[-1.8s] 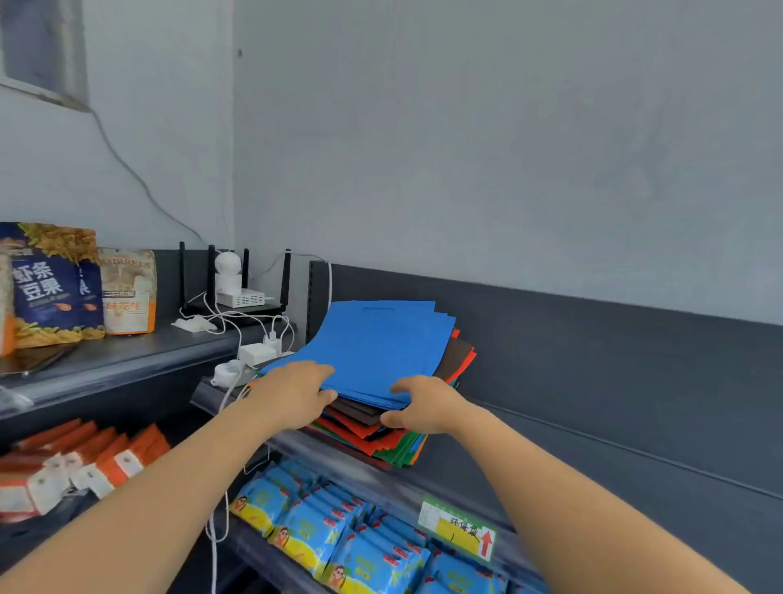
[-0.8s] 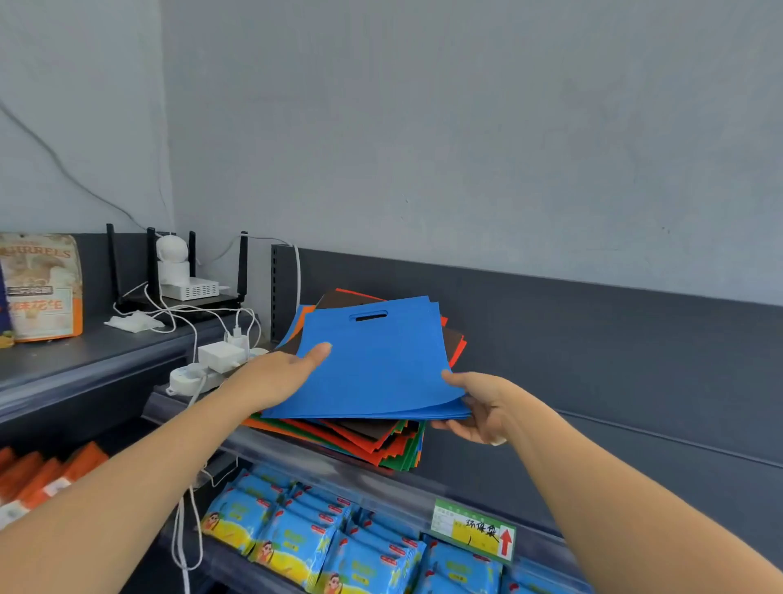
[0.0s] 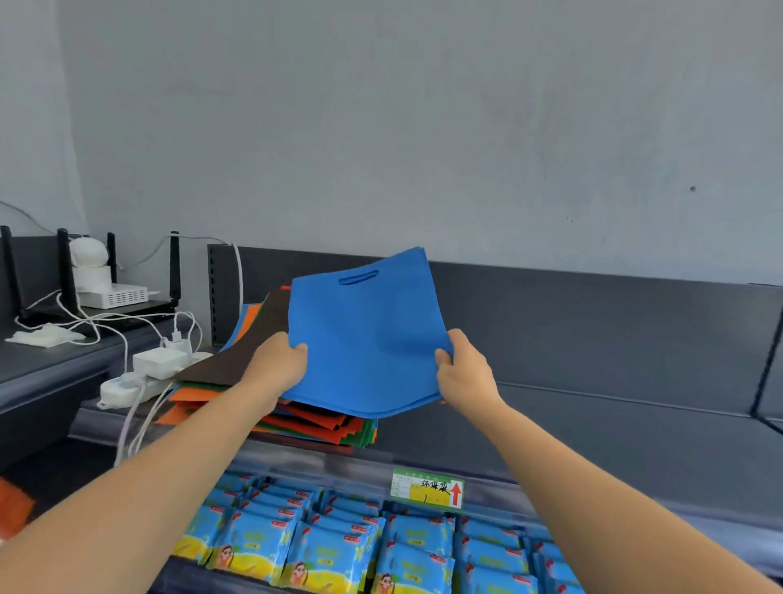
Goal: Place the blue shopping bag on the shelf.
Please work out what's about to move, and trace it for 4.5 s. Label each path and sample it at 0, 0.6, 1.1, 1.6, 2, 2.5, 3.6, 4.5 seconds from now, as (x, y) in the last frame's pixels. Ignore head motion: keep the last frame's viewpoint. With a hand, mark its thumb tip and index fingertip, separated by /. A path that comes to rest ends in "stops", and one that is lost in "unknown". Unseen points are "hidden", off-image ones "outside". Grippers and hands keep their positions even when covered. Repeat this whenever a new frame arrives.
blue shopping bags: (367, 340) (643, 353) outside outside outside outside outside outside
left hand: (300, 340)/(299, 351) (539, 345)/(527, 343) outside outside outside outside outside outside
right hand: (443, 351)/(440, 354) (755, 406)/(741, 406) outside outside outside outside outside outside

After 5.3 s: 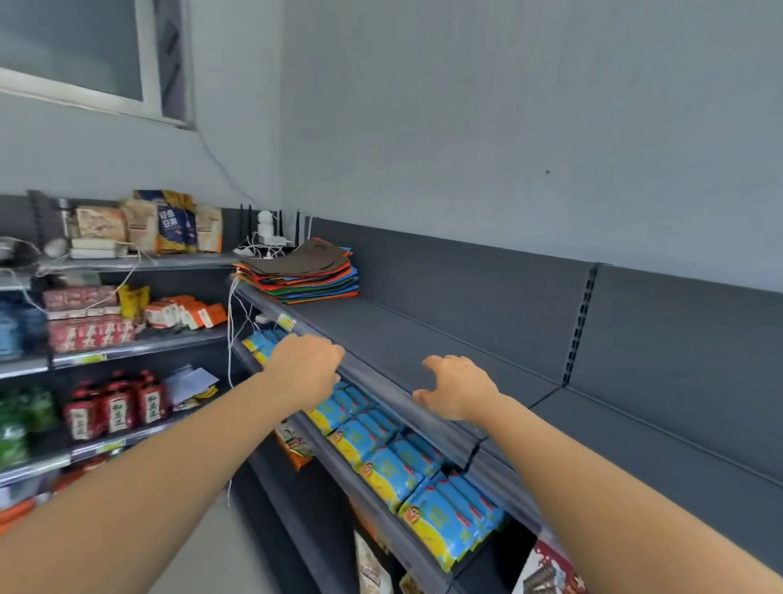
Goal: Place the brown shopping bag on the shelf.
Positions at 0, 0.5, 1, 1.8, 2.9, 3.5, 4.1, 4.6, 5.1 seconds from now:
brown shopping bags: (300, 258) (300, 258) (300, 258) (289, 253) (302, 262) (331, 259) (427, 301) (546, 357) (681, 438)
left hand: (340, 368)/(332, 358) (252, 327)/(248, 323) (236, 294)/(229, 293) (244, 264)/(245, 259) (267, 257)/(264, 271) (294, 257)/(299, 258) (374, 283)/(380, 279) (478, 326)/(483, 322) (595, 386)/(598, 382)
right hand: (414, 390)/(428, 367) (304, 339)/(318, 324) (272, 297)/(283, 289) (275, 268)/(270, 266) (314, 267)/(312, 257) (336, 262)/(339, 259) (451, 331)/(475, 329) (617, 429)/(630, 426) outside

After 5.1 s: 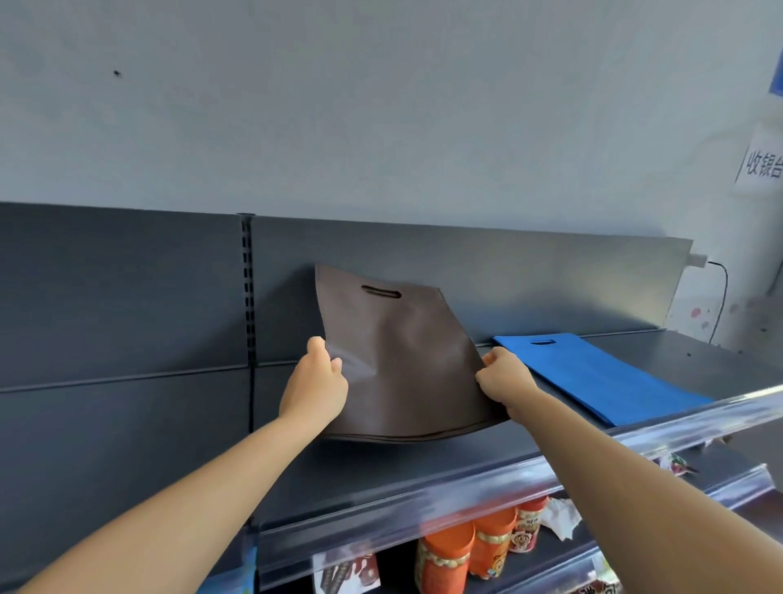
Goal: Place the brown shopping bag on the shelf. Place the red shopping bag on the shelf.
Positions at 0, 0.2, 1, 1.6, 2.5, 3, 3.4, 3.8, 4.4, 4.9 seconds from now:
brown shopping bags: (396, 361) (424, 369) (464, 396) (477, 390) stops
left hand: (328, 356)/(322, 349) (373, 366)/(367, 366) (420, 407)/(414, 417) (304, 426)/(281, 435) unknown
right hand: (484, 374)/(480, 369) (515, 375)/(507, 369) (567, 395)/(566, 397) (403, 407)/(394, 382) outside unknown

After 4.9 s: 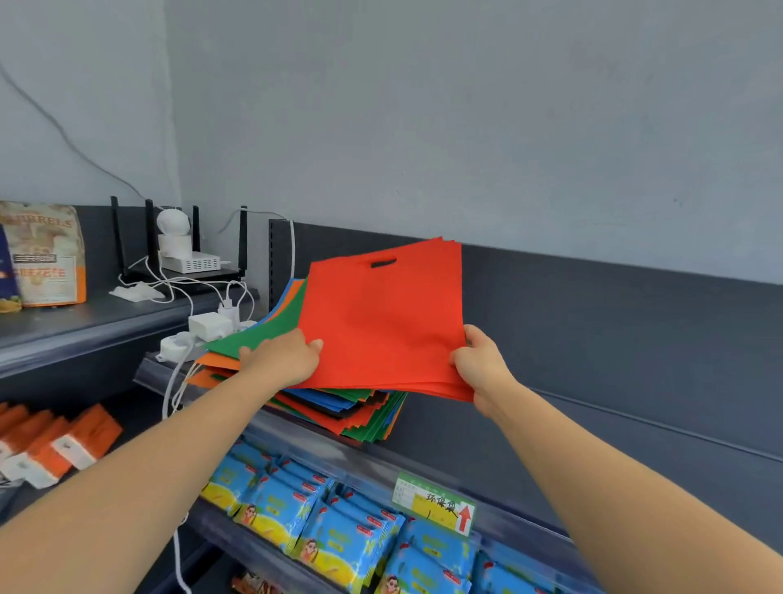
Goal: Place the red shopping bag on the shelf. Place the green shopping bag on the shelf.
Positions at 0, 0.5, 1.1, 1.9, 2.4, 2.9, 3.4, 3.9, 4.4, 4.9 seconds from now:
red shopping bags: (385, 321) (463, 304) (723, 395) outside outside outside outside stops
left hand: (317, 336)/(300, 339) (382, 314)/(384, 317) (644, 387)/(632, 397) outside outside outside outside outside (528, 537)/(492, 500) (314, 456)/(294, 422)
right hand: (462, 361)/(440, 338) (554, 348)/(536, 359) outside outside outside outside outside outside (633, 556)/(612, 486) (391, 460)/(405, 424)

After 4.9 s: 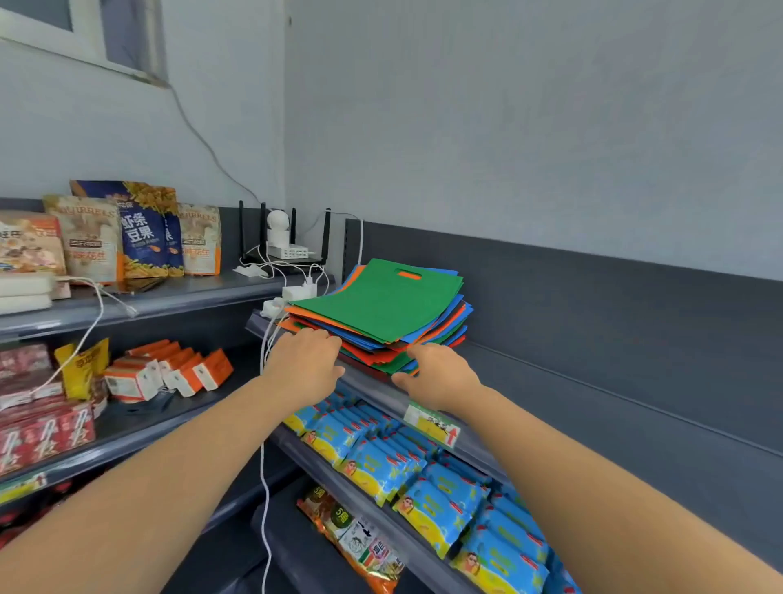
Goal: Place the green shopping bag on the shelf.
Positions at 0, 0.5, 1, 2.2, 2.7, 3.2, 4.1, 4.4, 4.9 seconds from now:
green shopping bags: (383, 300) (386, 295) (390, 292) (415, 304) (461, 300) (606, 359) (782, 501) (775, 523) (762, 493)
left hand: (345, 361)/(336, 342) (324, 315)/(316, 317) (323, 305)/(324, 298) (328, 287)/(338, 283) (373, 311)/(379, 311) (501, 344)/(513, 327) (695, 451)/(707, 447) (685, 484)/(682, 492) (655, 449)/(630, 429)
right hand: (393, 372)/(411, 358) (356, 322)/(375, 316) (348, 313)/(368, 318) (446, 323)/(436, 317) (503, 316)/(493, 313) (715, 430)/(718, 410) outside outside outside

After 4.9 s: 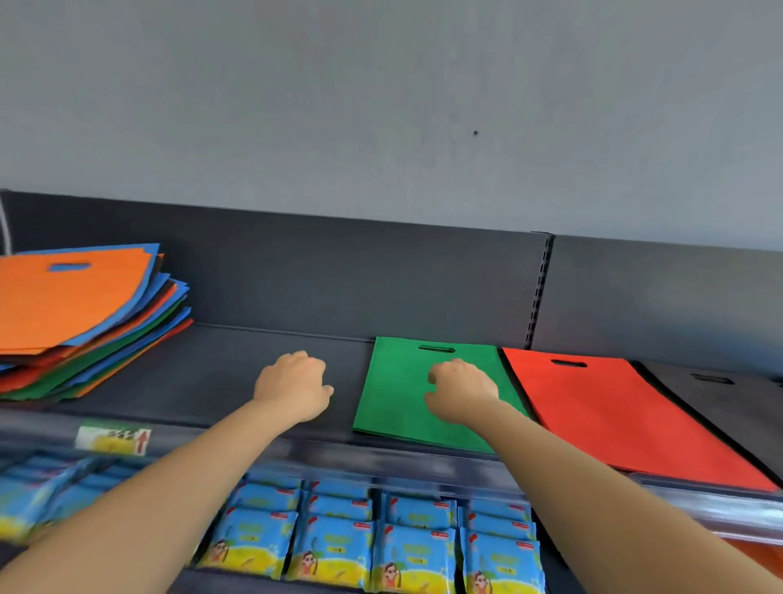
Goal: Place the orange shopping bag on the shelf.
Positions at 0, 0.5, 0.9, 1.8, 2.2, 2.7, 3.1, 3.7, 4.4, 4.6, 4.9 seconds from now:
orange shopping bags: (55, 298) (55, 298) (55, 298) (59, 293) (70, 295) (97, 316) (210, 316) (376, 342) (347, 343) (321, 342) (298, 361)
left hand: (331, 379)/(320, 369) (89, 383)/(80, 365) outside outside outside outside (58, 311)/(74, 301) (264, 337)/(273, 318) (238, 349)/(238, 337) (216, 340)/(211, 340) (196, 351)/(190, 354)
right hand: (438, 393)/(438, 391) (200, 395)/(219, 378) (6, 374)/(51, 360) (73, 283)/(75, 303) (98, 299)/(101, 303) (125, 329)/(109, 325) (215, 348)/(220, 339) (415, 394)/(432, 366) (401, 390)/(414, 366) (366, 374)/(376, 356) (336, 384)/(344, 374)

